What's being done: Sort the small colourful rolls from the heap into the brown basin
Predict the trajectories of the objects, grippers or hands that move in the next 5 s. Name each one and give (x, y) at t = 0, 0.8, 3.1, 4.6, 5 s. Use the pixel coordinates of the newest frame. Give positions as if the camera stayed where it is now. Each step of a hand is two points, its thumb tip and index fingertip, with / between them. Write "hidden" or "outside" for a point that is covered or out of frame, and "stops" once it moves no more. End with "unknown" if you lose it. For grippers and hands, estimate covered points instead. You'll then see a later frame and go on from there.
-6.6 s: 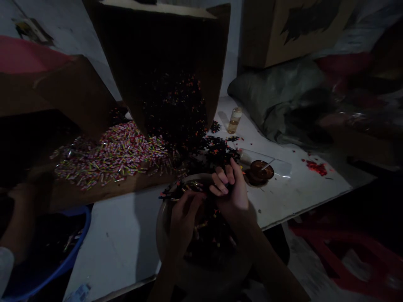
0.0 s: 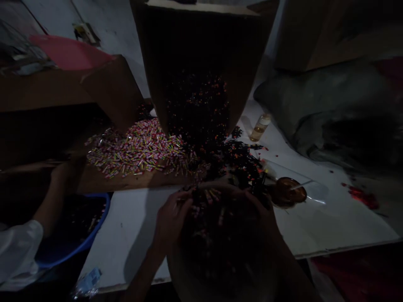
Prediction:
handful of colourful rolls: hidden hidden (198, 168) (207, 176) (207, 178)
handful of black plastic pieces: hidden hidden (221, 165) (235, 185) (235, 190)
left hand: (189, 198)/(188, 194) (191, 191)/(193, 189) (208, 151)/(205, 157) (208, 169)/(210, 173) (209, 171)/(211, 175)
right hand: (245, 198)/(238, 194) (233, 187)/(231, 184) (220, 155)/(220, 163) (223, 187)/(223, 185) (221, 191)/(219, 187)

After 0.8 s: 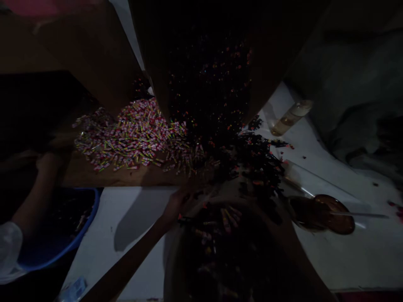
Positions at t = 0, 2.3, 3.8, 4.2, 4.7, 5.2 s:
handful of colourful rolls: hidden (208, 177) (226, 214) (226, 216) (221, 230) (205, 239)
handful of black plastic pieces: hidden (239, 175) (270, 225) (267, 232) (262, 244) (244, 261)
left hand: (195, 199)/(198, 194) (223, 155)/(217, 161) (231, 207)/(231, 206) (232, 209)/(232, 210) (221, 217)/(222, 217) (205, 237)/(203, 228)
right hand: (252, 205)/(247, 196) (241, 162)/(236, 170) (251, 232)/(245, 216) (246, 234)/(240, 219) (240, 253)/(233, 235) (221, 279)/(215, 239)

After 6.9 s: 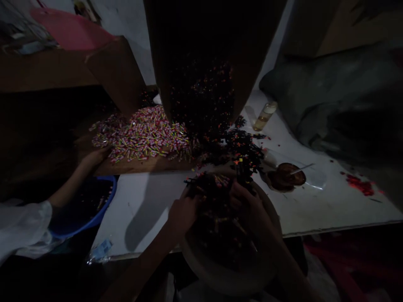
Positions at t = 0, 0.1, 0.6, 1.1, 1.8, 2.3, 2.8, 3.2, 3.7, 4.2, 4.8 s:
handful of colourful rolls: (195, 201) (192, 203) (197, 191) (212, 192) (208, 195) (208, 193) (204, 190) (201, 188) (207, 194) (205, 193) (204, 192)
handful of black plastic pieces: (240, 190) (239, 189) (238, 183) (236, 184) (234, 188) (228, 189) (227, 189) (220, 192) (225, 190) (223, 192) (221, 196)
left hand: (196, 204)/(199, 202) (193, 203)/(195, 202) (200, 192)/(197, 207) (211, 190)/(208, 211) (213, 194)/(215, 197) (215, 190)/(215, 192) unknown
right hand: (235, 185)/(235, 185) (238, 184)/(238, 185) (237, 177)/(229, 179) (241, 172)/(232, 163) (238, 176)/(231, 169) (230, 179)/(230, 175) (230, 180)/(229, 176) (226, 179)/(223, 176) (230, 178)/(226, 174) (227, 179)/(227, 175) (224, 182)/(222, 179)

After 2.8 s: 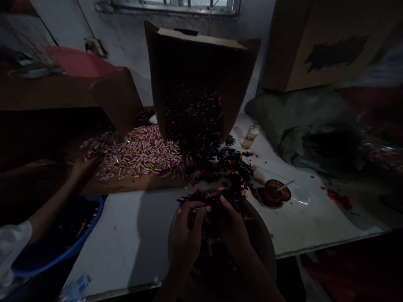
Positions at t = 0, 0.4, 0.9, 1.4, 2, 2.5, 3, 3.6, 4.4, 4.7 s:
handful of colourful rolls: (197, 209) (194, 207) (200, 213) (198, 212) (197, 211) (188, 205) (174, 211) (198, 212) (196, 202) (197, 202)
handful of black plastic pieces: (218, 207) (212, 210) (216, 209) (214, 210) (213, 214) (224, 214) (220, 213) (215, 212) (213, 207) (214, 208)

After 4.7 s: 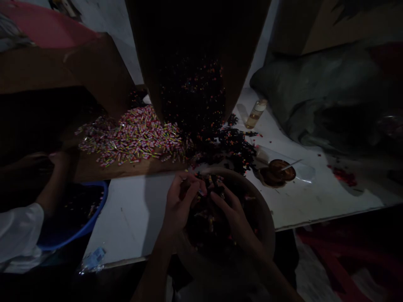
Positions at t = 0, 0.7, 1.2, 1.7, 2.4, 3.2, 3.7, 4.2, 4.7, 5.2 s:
handful of colourful rolls: (196, 185) (196, 184) (198, 185) (197, 187) (197, 190) (195, 196) (195, 196) (194, 194) (194, 202) (191, 218)
handful of black plastic pieces: (215, 190) (213, 192) (212, 194) (212, 196) (215, 189) (216, 193) (216, 196) (211, 198) (219, 205) (219, 215)
left hand: (199, 181)/(195, 183) (199, 179)/(195, 181) (202, 182)/(200, 184) (201, 185)/(198, 182) (200, 187)/(196, 189) (207, 197)/(205, 193) (207, 198)/(206, 196) (204, 195)/(203, 194) (213, 210)/(206, 204) (212, 227)/(202, 214)
right hand: (210, 193)/(209, 186) (208, 193)/(205, 188) (203, 198)/(204, 191) (204, 198)/(202, 193) (221, 188)/(211, 183) (212, 195)/(209, 189) (210, 201)/(208, 193) (209, 205)/(206, 202) (213, 212)/(208, 201) (215, 223)/(207, 209)

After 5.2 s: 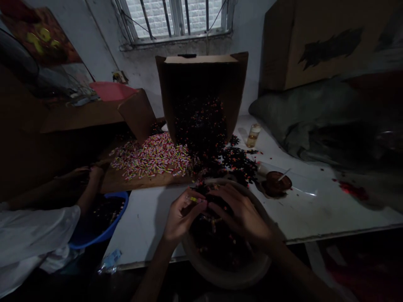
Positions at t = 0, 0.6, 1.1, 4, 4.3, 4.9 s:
handful of colourful rolls: hidden hidden hidden (188, 160) (187, 153) (186, 151)
left hand: (208, 203)/(203, 202) (210, 197)/(207, 197) (188, 164)/(184, 159) (189, 148)/(190, 157) (190, 143)/(190, 154) (195, 145)/(191, 154)
right hand: (212, 206)/(206, 197) (214, 205)/(210, 198) (213, 174)/(211, 168) unknown

